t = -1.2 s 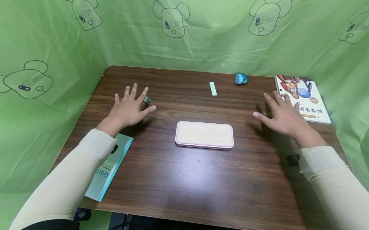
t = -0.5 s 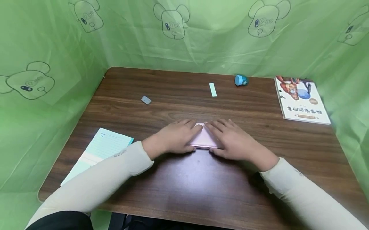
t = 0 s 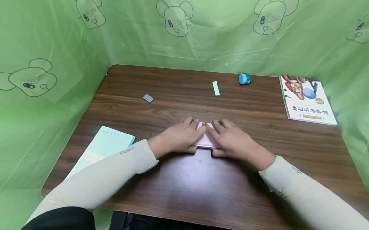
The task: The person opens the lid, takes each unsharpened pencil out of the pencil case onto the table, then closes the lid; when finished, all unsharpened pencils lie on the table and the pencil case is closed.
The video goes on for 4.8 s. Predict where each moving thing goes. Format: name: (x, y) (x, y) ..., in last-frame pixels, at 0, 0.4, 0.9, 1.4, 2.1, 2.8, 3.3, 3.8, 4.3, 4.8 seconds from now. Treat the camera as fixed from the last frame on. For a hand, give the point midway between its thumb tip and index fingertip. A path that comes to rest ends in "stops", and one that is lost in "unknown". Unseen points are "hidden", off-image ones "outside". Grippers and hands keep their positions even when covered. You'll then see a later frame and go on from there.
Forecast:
pink pencil case: (205, 135) (207, 135) (208, 126) stops
yellow pencil: hidden hidden (206, 128) (206, 128) (206, 128) (203, 127) (203, 131) (236, 95) (255, 108) (254, 110)
left hand: (199, 139) (196, 136) (184, 131) (186, 136) (183, 134) (182, 138) stops
right hand: (208, 139) (213, 132) (218, 100) (217, 98) (217, 128) (215, 132) (215, 132) (246, 107) (264, 115) (264, 117)

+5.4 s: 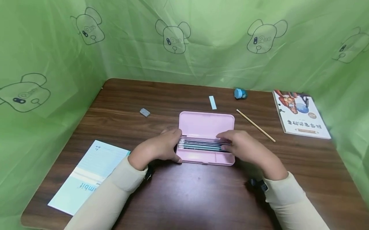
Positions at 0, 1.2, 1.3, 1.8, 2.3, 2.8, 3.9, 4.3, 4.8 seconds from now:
dark purple pencil: (205, 141) (224, 124) (235, 113) (257, 120) (257, 122) (256, 124) (256, 130) stops
right hand: (221, 142) (236, 130) (248, 123) (266, 126) (265, 129) (265, 128) (217, 151) (216, 152) (216, 154)

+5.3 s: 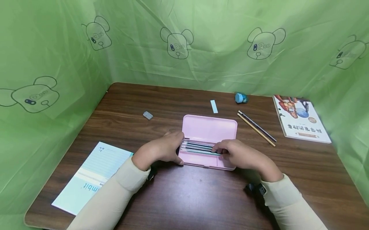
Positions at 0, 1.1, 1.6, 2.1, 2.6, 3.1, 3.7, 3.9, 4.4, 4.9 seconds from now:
teal pencil: (206, 153) (254, 124) (255, 125) (257, 130) stops
green pencil: hidden hidden hidden hidden (205, 150) (206, 151) (207, 150) (210, 144) (246, 121) (246, 127)
right hand: (218, 155) (261, 131) (261, 131) (244, 129) (216, 152) (216, 154) (217, 153) (223, 145) (254, 127) (253, 132)

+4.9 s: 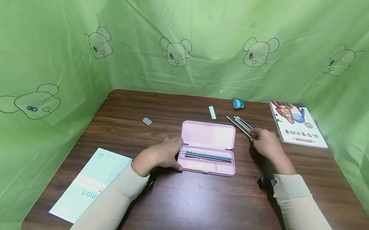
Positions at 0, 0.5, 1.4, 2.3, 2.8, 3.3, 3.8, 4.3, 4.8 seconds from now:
light blue pencil: (208, 155) (208, 155) (205, 154) (211, 143) (239, 124) (245, 129) (245, 130) (245, 130) (241, 130)
right hand: (251, 137) (251, 138) (217, 157) (224, 149) (249, 132) (255, 135) (254, 137) (254, 137) (225, 148)

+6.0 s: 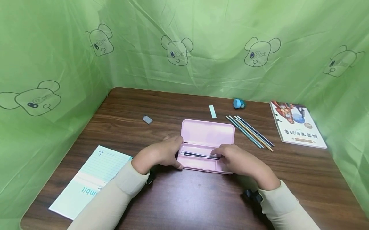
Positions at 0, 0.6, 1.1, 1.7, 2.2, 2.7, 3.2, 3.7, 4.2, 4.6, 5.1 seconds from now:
dark gray pencil: (205, 155) (224, 134) (244, 125) (242, 132) (242, 132) (241, 132) (238, 133) stops
black pencil: (205, 157) (205, 157) (205, 157) (205, 157) (205, 157) (205, 157) (205, 157) (205, 158) (205, 157) (225, 134) (246, 129)
right hand: (217, 158) (236, 139) (254, 131) (253, 139) (252, 140) (251, 141) (244, 139) (219, 159) (219, 159) (240, 138) (259, 135)

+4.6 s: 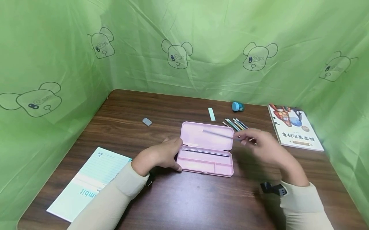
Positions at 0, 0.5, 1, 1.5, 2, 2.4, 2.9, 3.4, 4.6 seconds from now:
black pencil: (224, 135) (245, 131) (244, 133) stops
dark blue pencil: (206, 153) (206, 153) (206, 153) (206, 153) (206, 153) (206, 153) (206, 153) (204, 155) (255, 128)
right hand: (239, 140) (258, 137) (257, 141) (254, 143) (253, 143) (251, 142) (222, 153) (215, 159) (266, 136)

